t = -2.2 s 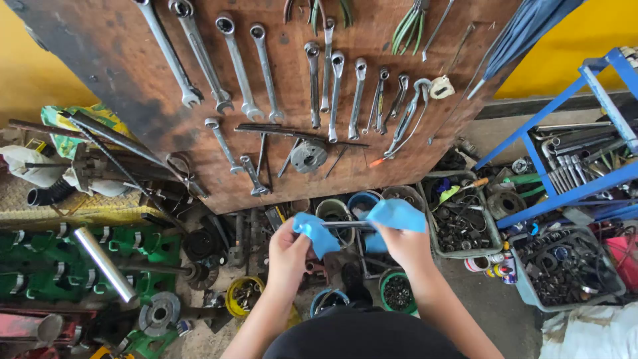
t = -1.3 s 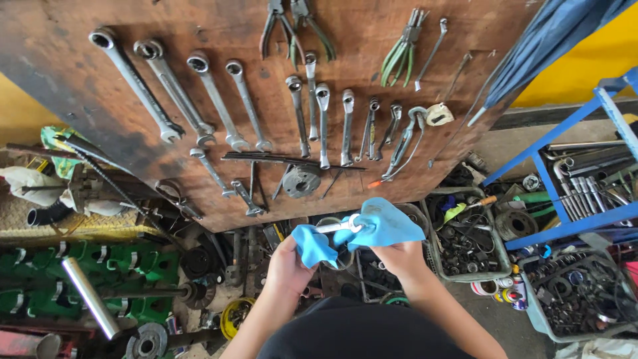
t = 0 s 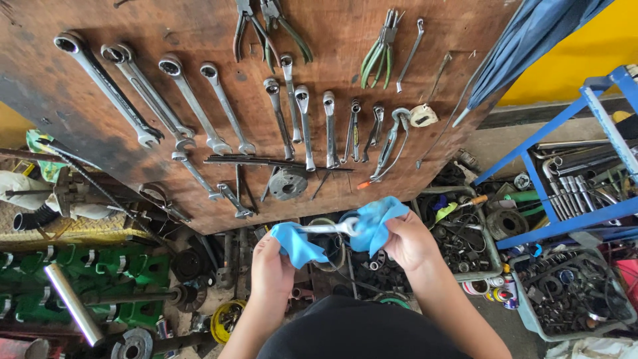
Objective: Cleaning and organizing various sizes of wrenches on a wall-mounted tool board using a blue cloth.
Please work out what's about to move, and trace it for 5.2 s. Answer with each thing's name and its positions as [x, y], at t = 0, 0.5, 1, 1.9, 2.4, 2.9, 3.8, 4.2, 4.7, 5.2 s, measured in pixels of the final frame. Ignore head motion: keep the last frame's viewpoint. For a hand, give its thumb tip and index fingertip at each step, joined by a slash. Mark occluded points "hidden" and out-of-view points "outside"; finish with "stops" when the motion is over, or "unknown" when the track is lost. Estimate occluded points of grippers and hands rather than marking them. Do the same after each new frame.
blue cloth: [297, 244] [308, 249] [318, 250] [307, 234] [299, 230] [307, 232] [319, 232] [313, 227] [339, 227] [327, 206]
blue cloth: [375, 222] [374, 221] [380, 218] [381, 213] [378, 209] [367, 223] [376, 202] [357, 246] [390, 188] [386, 191]
shiny combination wrench: [324, 228] [333, 237] [342, 234] [332, 216] [326, 215] [330, 227] [339, 213] [333, 230] [356, 205] [352, 196]
left hand: [282, 233]/[289, 230] [291, 234]/[302, 235] [305, 235]/[312, 237] [291, 219]/[301, 220] [286, 223]/[292, 217] [303, 230]/[309, 225] [307, 224]/[314, 219] [304, 214]/[312, 215] [331, 224]/[340, 228] [319, 208]/[327, 209]
right hand: [389, 220]/[376, 211] [360, 235]/[360, 221] [372, 233]/[373, 229] [378, 221]/[374, 213] [378, 206]/[377, 200] [359, 241]/[361, 232] [379, 202]/[373, 200] [355, 256]/[354, 248] [390, 187]/[387, 185] [382, 201]/[394, 197]

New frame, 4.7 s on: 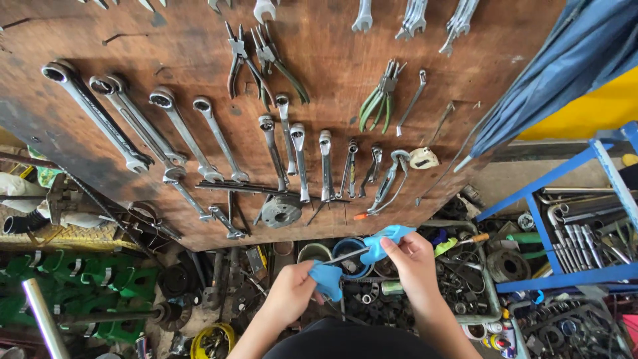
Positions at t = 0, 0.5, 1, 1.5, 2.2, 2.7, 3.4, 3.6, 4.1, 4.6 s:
blue cloth: [327, 279] [316, 257] [311, 238] [291, 236] [307, 259] [293, 271] [253, 300] [254, 302] [264, 302] [264, 240]
blue cloth: [385, 241] [380, 247] [336, 271] [348, 269] [350, 295] [340, 313] [326, 354] outside [330, 358] [358, 304]
shiny combination wrench: [347, 256] [343, 247] [326, 245] [335, 234] [324, 261] [317, 282] [294, 314] [296, 317] [295, 322] [340, 257]
left hand: [319, 275]/[329, 281] [307, 258]/[316, 259] [312, 232]/[316, 219] [283, 223]/[300, 203] [309, 248]/[311, 229] [287, 263]/[292, 235] [244, 291]/[261, 264] [242, 297]/[263, 269] [260, 300]/[271, 284] [256, 233]/[266, 219]
right hand: [385, 241]/[382, 237] [375, 257]/[387, 254] [337, 273]/[333, 275] [352, 269]/[348, 273] [355, 290]/[363, 300] [346, 306]/[340, 316] [327, 347]/outside [329, 350]/outside [330, 346]/outside [370, 292]/[357, 301]

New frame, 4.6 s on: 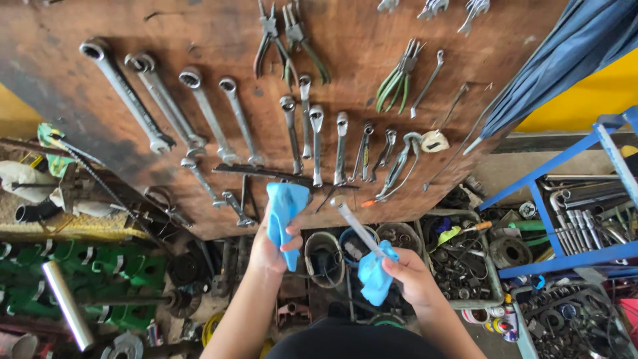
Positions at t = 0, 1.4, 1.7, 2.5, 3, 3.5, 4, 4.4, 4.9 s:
blue cloth: [285, 214] outside outside [317, 132] [313, 203] [291, 226] [277, 256] [248, 293] [224, 345]
blue cloth: [376, 273] [395, 211] [388, 193] [359, 63] [336, 36] [367, 90] [362, 199] [329, 275] [302, 315]
shiny combination wrench: [359, 228] [389, 163] [385, 144] outside outside outside outside hidden hidden
short combination wrench: [389, 4] outside outside [324, 97] [316, 173] [291, 193] [293, 228] [290, 281] [267, 329]
left hand: [278, 207]/[286, 194] outside outside [318, 126]/[315, 120] [311, 196]/[313, 191] [291, 221]/[289, 215] [282, 258]/[282, 250] [252, 311]/[247, 306] outside/[224, 358]
right hand: [387, 262]/[374, 272] [412, 197]/[399, 206] [403, 180]/[385, 184] [380, 51]/[363, 52] [356, 11]/[345, 29] [356, 109]/[359, 92] [361, 211]/[357, 211] [332, 285]/[325, 283] [300, 331]/[300, 316]

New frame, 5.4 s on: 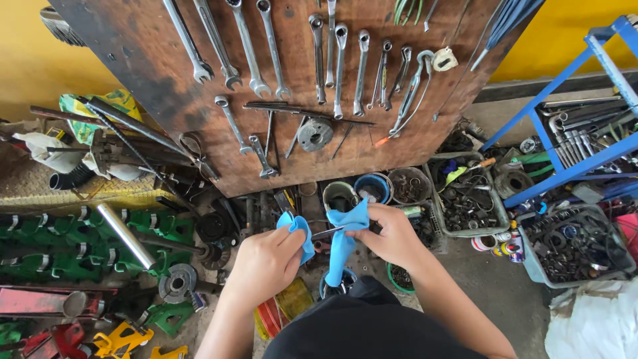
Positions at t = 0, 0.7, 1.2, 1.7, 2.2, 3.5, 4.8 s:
blue cloth: [298, 233] [359, 217] [348, 191] [355, 206] [374, 228] [342, 206] [371, 230]
blue cloth: [345, 231] [401, 198] [392, 214] [399, 211] [404, 205] [374, 235] [384, 220]
short combination wrench: [327, 232] [380, 209] [373, 198] [378, 207] [385, 218] [364, 216] [393, 203]
left hand: [299, 252]/[299, 242] [360, 230]/[356, 220] [351, 203]/[348, 194] [357, 216]/[356, 209] [381, 234]/[378, 228] [347, 213]/[342, 210] [377, 229]/[380, 223]
right hand: [353, 233]/[347, 223] [407, 198]/[406, 191] [400, 208]/[397, 205] [404, 209]/[397, 198] [409, 199]/[406, 197] [379, 233]/[381, 233] [386, 217]/[381, 218]

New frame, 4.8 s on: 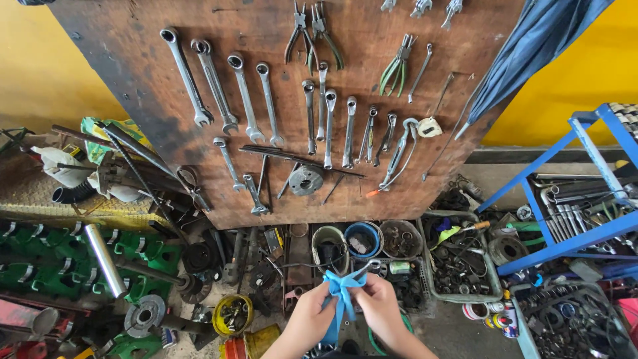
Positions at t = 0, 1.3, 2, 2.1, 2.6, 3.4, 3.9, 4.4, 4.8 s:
blue cloth: [332, 299] [319, 269] [316, 285] [305, 282] [273, 281] [286, 218] [327, 126] [343, 53] [350, 44]
blue cloth: [350, 289] [359, 296] [335, 300] [330, 306] [303, 315] [358, 246] [374, 179] [369, 165] [370, 157]
short combination wrench: [359, 273] [339, 278] [325, 291] [318, 291] [287, 290] [355, 213] [374, 141] [369, 127] [370, 118]
left hand: [337, 299]/[342, 293] [318, 262]/[319, 253] [311, 275]/[315, 271] [297, 271]/[299, 270] [265, 275]/[274, 265] [285, 207]/[290, 204] [329, 115]/[333, 111] [340, 42]/[343, 39] [346, 31]/[352, 30]
right hand: [352, 286]/[347, 286] [372, 292]/[370, 289] [334, 311]/[333, 307] [330, 314]/[328, 309] [309, 313]/[308, 313] [368, 242]/[363, 238] [382, 173]/[375, 168] [378, 160]/[375, 159] [380, 151]/[376, 149]

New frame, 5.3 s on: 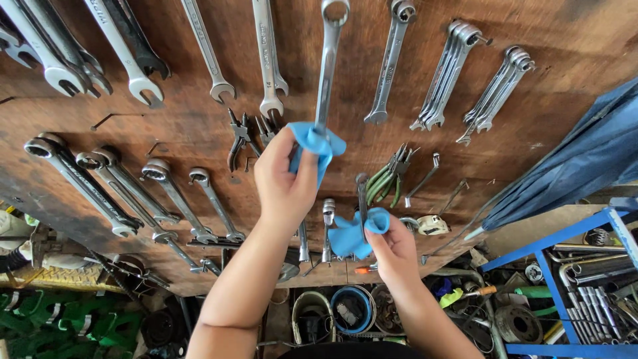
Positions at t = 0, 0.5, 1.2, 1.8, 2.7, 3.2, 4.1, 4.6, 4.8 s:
blue cloth: [316, 147] [274, 210] [288, 148] [314, 126] [279, 124] [284, 136] [257, 312] outside outside
blue cloth: [357, 233] [311, 120] [334, 120] [376, 206] [366, 215] [365, 223] [339, 276] outside outside
shiny combination wrench: [327, 68] [268, 152] [294, 72] [319, 53] [342, 64] [342, 64] [342, 64] hidden hidden
short combination wrench: [362, 200] [309, 61] [316, 50] [316, 50] [316, 50] hidden hidden hidden hidden
long combination wrench: [266, 55] [266, 55] [266, 55] [266, 55] [274, 59] [282, 80] [265, 325] outside outside
left hand: [317, 139]/[321, 139] [274, 204]/[276, 203] [287, 142]/[287, 142] [308, 124]/[306, 124] [271, 110]/[279, 106] [285, 126]/[287, 119] [256, 316]/[253, 298] outside outside
right hand: [370, 229]/[364, 223] [317, 113]/[319, 113] [341, 127]/[334, 120] [388, 210]/[384, 212] [381, 214]/[374, 214] [378, 223]/[374, 224] [349, 290]/[340, 268] outside outside

